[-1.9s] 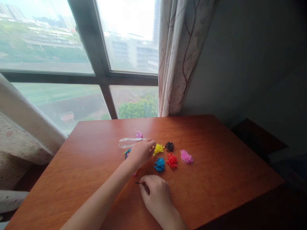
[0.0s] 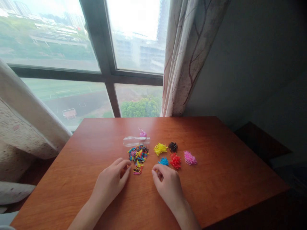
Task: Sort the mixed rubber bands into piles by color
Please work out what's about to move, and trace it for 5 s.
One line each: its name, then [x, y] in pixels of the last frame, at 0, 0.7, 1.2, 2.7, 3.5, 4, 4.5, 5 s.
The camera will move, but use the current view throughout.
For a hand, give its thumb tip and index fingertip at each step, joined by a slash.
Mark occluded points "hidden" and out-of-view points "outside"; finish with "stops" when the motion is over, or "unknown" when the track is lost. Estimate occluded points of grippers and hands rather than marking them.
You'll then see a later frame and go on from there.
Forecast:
pink rubber band: [137, 173] [137, 173] [137, 173] [145, 178] [195, 159] [193, 158] hidden hidden
left hand: [129, 168]/[131, 168] [134, 173]/[135, 176] [132, 176]/[137, 177] [137, 179]/[140, 182] [132, 174]/[134, 177] [129, 171]/[130, 171] [133, 174]/[134, 176] [133, 173]/[136, 175]
right hand: [155, 171]/[153, 174] [151, 180]/[148, 184] [151, 180]/[148, 184] [149, 180]/[146, 176] [198, 159]/[198, 161] [196, 160]/[195, 160] [171, 168]/[167, 170] [156, 176]/[151, 179]

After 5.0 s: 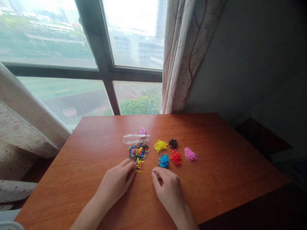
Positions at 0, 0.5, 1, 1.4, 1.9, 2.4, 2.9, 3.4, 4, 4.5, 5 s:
yellow rubber band: [138, 171] [147, 162] [158, 142] hidden hidden hidden hidden hidden hidden hidden hidden
red rubber band: hidden hidden [142, 167] [142, 167] [143, 166] [142, 166] [161, 164] [180, 157] hidden hidden hidden
left hand: [133, 170]/[136, 172] [142, 160]/[142, 164] [156, 143]/[157, 144] [139, 158]/[140, 160] [133, 167]/[135, 168] [132, 167]/[135, 168] [133, 168]/[135, 169] [133, 167]/[135, 168] [132, 168]/[135, 169] stops
right hand: [156, 173]/[151, 175] [151, 180]/[148, 183] [153, 181]/[148, 183] [150, 179]/[147, 179] [146, 169]/[144, 171] [146, 168]/[144, 169] [164, 166]/[161, 169] [183, 160]/[181, 161] [166, 165]/[162, 167] [153, 175]/[149, 178] [153, 176]/[149, 179]

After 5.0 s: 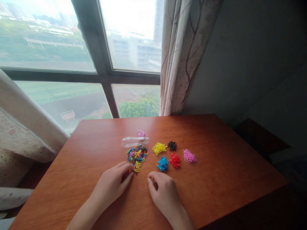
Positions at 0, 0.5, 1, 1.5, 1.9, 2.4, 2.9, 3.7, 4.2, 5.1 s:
yellow rubber band: [137, 171] [138, 170] [137, 171] [139, 171] [139, 169] [139, 168] [157, 148] hidden hidden hidden
black rubber band: hidden hidden hidden hidden hidden [139, 173] [139, 173] [139, 173] [146, 169] [174, 143]
left hand: [131, 173]/[134, 174] [134, 171]/[135, 171] [132, 174]/[133, 174] [134, 173]/[135, 175] [135, 172]/[136, 173] [136, 171]/[136, 172] [153, 151]/[154, 153] [133, 162]/[133, 164] [132, 169]/[133, 170] [131, 169]/[133, 171]
right hand: [152, 179]/[148, 182] [151, 180]/[148, 183] [151, 180]/[148, 183] [151, 180]/[148, 183] [152, 180]/[148, 182] [152, 179]/[148, 183] [152, 182]/[148, 184] [147, 178]/[145, 178] [151, 169]/[149, 171] [176, 143]/[176, 146]

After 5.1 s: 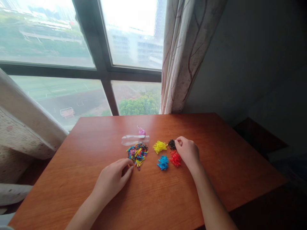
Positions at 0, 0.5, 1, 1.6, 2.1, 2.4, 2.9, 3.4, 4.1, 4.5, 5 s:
yellow rubber band: hidden hidden hidden [135, 165] [135, 165] [135, 164] [138, 163] [158, 144] hidden hidden hidden
left hand: [132, 168]/[133, 169] [132, 167]/[134, 169] [133, 167]/[136, 165] [132, 165]/[133, 165] [130, 164]/[133, 163] [132, 165]/[133, 164] [134, 164]/[134, 166] [155, 147]/[156, 148] [129, 162]/[129, 163] [128, 166]/[130, 167] [128, 166]/[130, 167]
right hand: [177, 141]/[177, 144] [163, 157]/[161, 160] [147, 181]/[145, 187] [147, 181]/[145, 186] [147, 181]/[145, 186] [147, 181]/[145, 186] [147, 182]/[144, 186] [147, 181]/[144, 185] [144, 177]/[141, 178] [142, 169]/[142, 171] [140, 169]/[138, 171]

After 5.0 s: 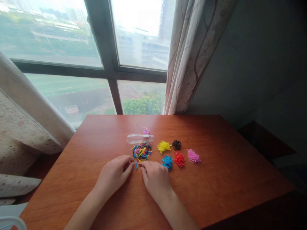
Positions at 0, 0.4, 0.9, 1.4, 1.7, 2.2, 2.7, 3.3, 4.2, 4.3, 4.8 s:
black rubber band: [141, 165] [143, 163] [179, 141] hidden hidden hidden hidden hidden hidden hidden hidden
blue rubber band: [137, 166] [137, 166] [137, 166] [137, 166] [137, 166] [137, 167] [151, 167] [163, 159] hidden hidden hidden
left hand: [132, 164]/[135, 165] [133, 164]/[135, 165] [133, 164]/[134, 165] [132, 164]/[136, 163] [133, 165]/[136, 166] [133, 166]/[136, 166] [146, 164]/[149, 168] [159, 159]/[160, 162] [145, 156]/[146, 157] [139, 157]/[140, 156] [135, 165]/[137, 166]
right hand: [144, 168]/[142, 169] [147, 167]/[145, 169] [182, 142]/[181, 144] [173, 154]/[171, 156] [158, 176]/[155, 180] [157, 180]/[154, 185] [157, 182]/[154, 186] [158, 182]/[154, 186] [157, 182]/[154, 187] [157, 182]/[154, 187] [151, 173]/[149, 174]

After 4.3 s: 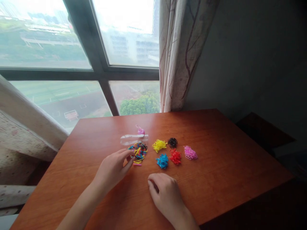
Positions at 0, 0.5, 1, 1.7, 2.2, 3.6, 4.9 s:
pink rubber band: [138, 165] [138, 165] [138, 165] [195, 154] [193, 153] hidden hidden
yellow rubber band: hidden hidden hidden [138, 161] [138, 161] [139, 161] [159, 143]
left hand: [133, 158]/[135, 158] [130, 167]/[133, 167] [129, 167]/[132, 168] [130, 167]/[131, 167] [129, 167]/[132, 168] [136, 163]/[137, 165] [155, 144]/[159, 142]
right hand: [153, 183]/[150, 187] [147, 174]/[145, 175] [143, 167]/[141, 169] [198, 154]/[197, 156] [196, 153]/[195, 154] [153, 178]/[149, 181] [153, 179]/[149, 183]

